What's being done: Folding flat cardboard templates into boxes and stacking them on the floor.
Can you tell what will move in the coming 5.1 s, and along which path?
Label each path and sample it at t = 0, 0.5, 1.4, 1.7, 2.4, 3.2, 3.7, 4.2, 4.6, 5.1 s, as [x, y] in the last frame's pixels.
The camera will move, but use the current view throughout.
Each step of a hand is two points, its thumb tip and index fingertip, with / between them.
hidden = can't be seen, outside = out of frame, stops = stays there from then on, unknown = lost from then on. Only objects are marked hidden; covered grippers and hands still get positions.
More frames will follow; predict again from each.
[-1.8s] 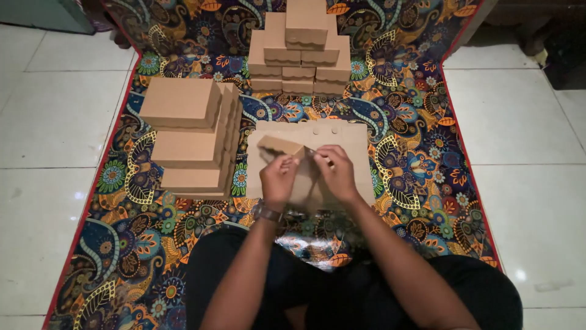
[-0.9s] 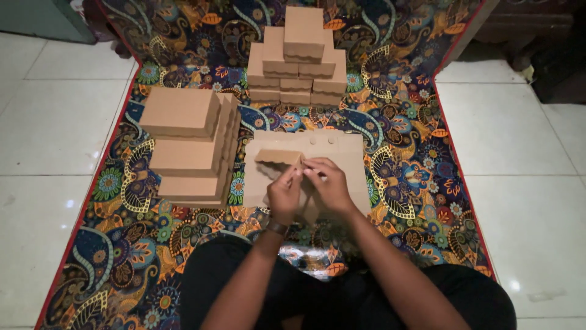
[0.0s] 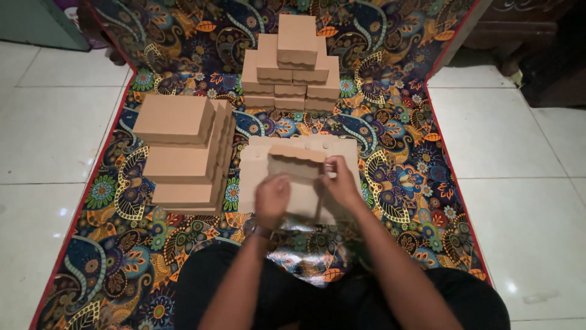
small brown cardboard box: [298, 180] [297, 190] [287, 197] [285, 190] [285, 182] [281, 179] [284, 170] [304, 163] [379, 124] [384, 119]
left hand: [286, 183]/[289, 175] [268, 184]/[266, 160] [267, 195]/[268, 182] [295, 203]/[281, 186] [299, 200]/[290, 184] [289, 178]/[256, 172] [290, 171]/[258, 167] [288, 174]/[263, 172] [329, 220]/[324, 186] [324, 220]/[321, 183]
right hand: [324, 176]/[327, 161] [328, 184]/[330, 158] [310, 215]/[314, 193] [303, 209]/[312, 185] [298, 206]/[306, 186] [278, 220]/[287, 183] [311, 183]/[315, 177] [319, 169]/[343, 160] [392, 125]/[401, 130] [378, 129]/[387, 123]

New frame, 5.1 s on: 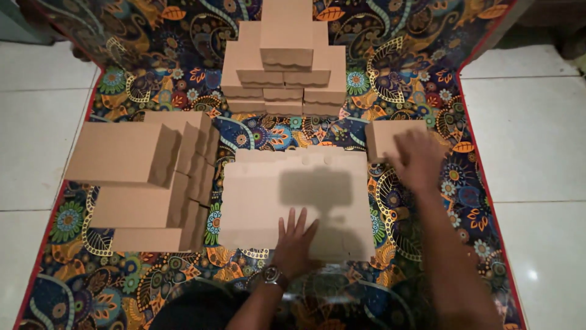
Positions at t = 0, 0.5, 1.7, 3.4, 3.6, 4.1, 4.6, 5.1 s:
brown cardboard box template: [296, 204] [296, 204] [326, 204] [294, 192] [295, 202] [297, 209] [298, 208] [294, 224]
left hand: [319, 267]/[317, 221] [320, 261]/[315, 220] [259, 242]/[258, 233] [294, 236]/[289, 217] [245, 214]/[252, 206] [269, 227]/[251, 204] [276, 225]/[248, 199] [283, 231]/[282, 231]
right hand: [388, 153]/[400, 146] [385, 161]/[392, 144] [384, 196]/[411, 176] [299, 242]/[299, 226] [329, 214]/[321, 219] [312, 238]/[325, 216] [299, 238]/[306, 218] [295, 235]/[299, 226]

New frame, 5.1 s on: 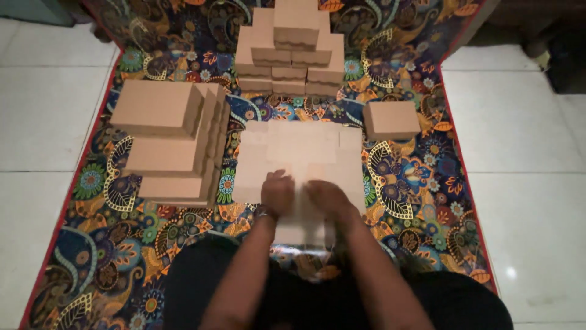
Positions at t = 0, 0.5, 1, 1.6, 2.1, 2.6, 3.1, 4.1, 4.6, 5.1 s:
brown cardboard box template: [301, 183] [307, 200] [307, 200] [315, 194] [313, 191] [315, 181] [307, 182] [309, 170] [318, 170] [309, 186]
left hand: [294, 182]/[293, 183] [296, 180]/[288, 169] [300, 161]/[297, 170] [309, 152]/[306, 143] [297, 150]/[300, 134] [301, 212]/[303, 203] [287, 245]/[297, 214] [290, 200]/[287, 179] [270, 175]/[238, 170] [287, 185]/[283, 184]
right hand: [305, 184]/[307, 181] [325, 180]/[332, 174] [330, 168]/[333, 162] [326, 164]/[337, 149] [337, 161]/[341, 150] [315, 202]/[315, 200] [325, 239]/[325, 225] [328, 225]/[310, 192] [322, 195]/[314, 194] [308, 206]/[319, 191]

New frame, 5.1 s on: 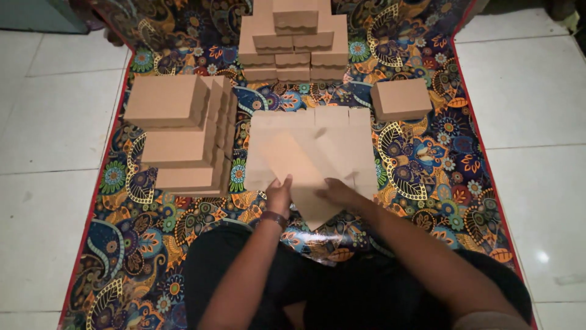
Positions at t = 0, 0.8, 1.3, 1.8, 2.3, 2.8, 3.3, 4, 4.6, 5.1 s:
brown cardboard box template: [311, 174] [312, 170] [309, 176] [315, 182] [317, 183] [317, 181] [307, 185] [305, 179] [312, 183] [304, 192]
left hand: [290, 174]/[286, 174] [293, 186]/[285, 175] [286, 185]/[273, 170] [279, 185]/[275, 169] [276, 183]/[274, 167] [280, 183]/[269, 167] [316, 208]/[315, 182] [326, 201]/[327, 179] [319, 220]/[313, 187] [313, 202]/[307, 203]
right hand: [310, 193]/[322, 180] [358, 167]/[363, 164] [328, 157]/[341, 158] [364, 201]/[357, 160] [352, 207]/[356, 160] [356, 181]/[361, 174] [339, 173]/[337, 156] [344, 161]/[335, 150] [325, 192]/[313, 172] [321, 196]/[306, 182]

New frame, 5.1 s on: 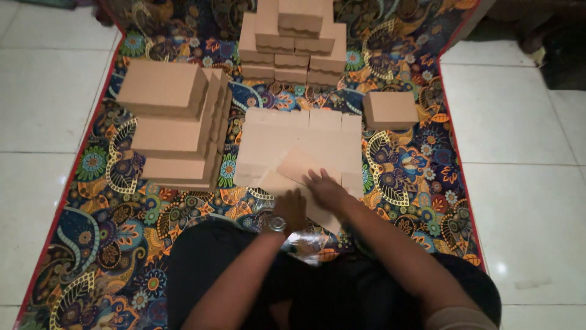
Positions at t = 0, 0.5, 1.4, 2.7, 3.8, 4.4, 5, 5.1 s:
brown cardboard box template: [300, 186] [303, 169] [293, 151] [306, 146] [307, 143] [302, 142] [304, 144] [309, 144]
left hand: [309, 196]/[303, 197] [299, 211]/[300, 207] [262, 177]/[252, 174] [287, 180]/[280, 180] [302, 178]/[296, 178] [310, 180]/[298, 187] [291, 179]/[281, 164] [280, 171]/[271, 152]
right hand: [317, 191]/[303, 176] [344, 143]/[338, 132] [307, 206]/[309, 204] [304, 198]/[305, 196] [308, 181]/[311, 182] [308, 186]/[303, 185] [322, 168]/[328, 162] [343, 156]/[357, 142]

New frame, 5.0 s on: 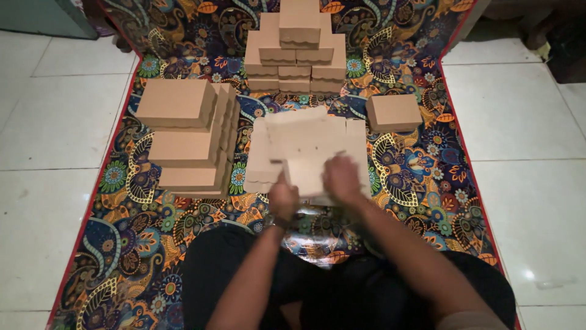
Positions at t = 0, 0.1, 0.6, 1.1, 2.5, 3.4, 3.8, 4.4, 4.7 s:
brown cardboard box template: [305, 153] [309, 153] [304, 148] [299, 150] [302, 149] [303, 148] [308, 152] [325, 150] [346, 157]
left hand: [294, 187]/[284, 173] [282, 180]/[274, 163] [328, 186]/[326, 183] [310, 180]/[312, 174] [312, 182]/[316, 174] [319, 186]/[327, 174] [298, 171]/[298, 161] [331, 186]/[314, 157] [337, 193]/[329, 165]
right hand: [323, 175]/[329, 169] [342, 162]/[355, 148] [331, 178]/[335, 179] [316, 181]/[320, 183] [320, 182]/[323, 186] [326, 185]/[326, 185] [327, 191]/[333, 187] [356, 127]/[346, 147] [358, 137]/[359, 136]

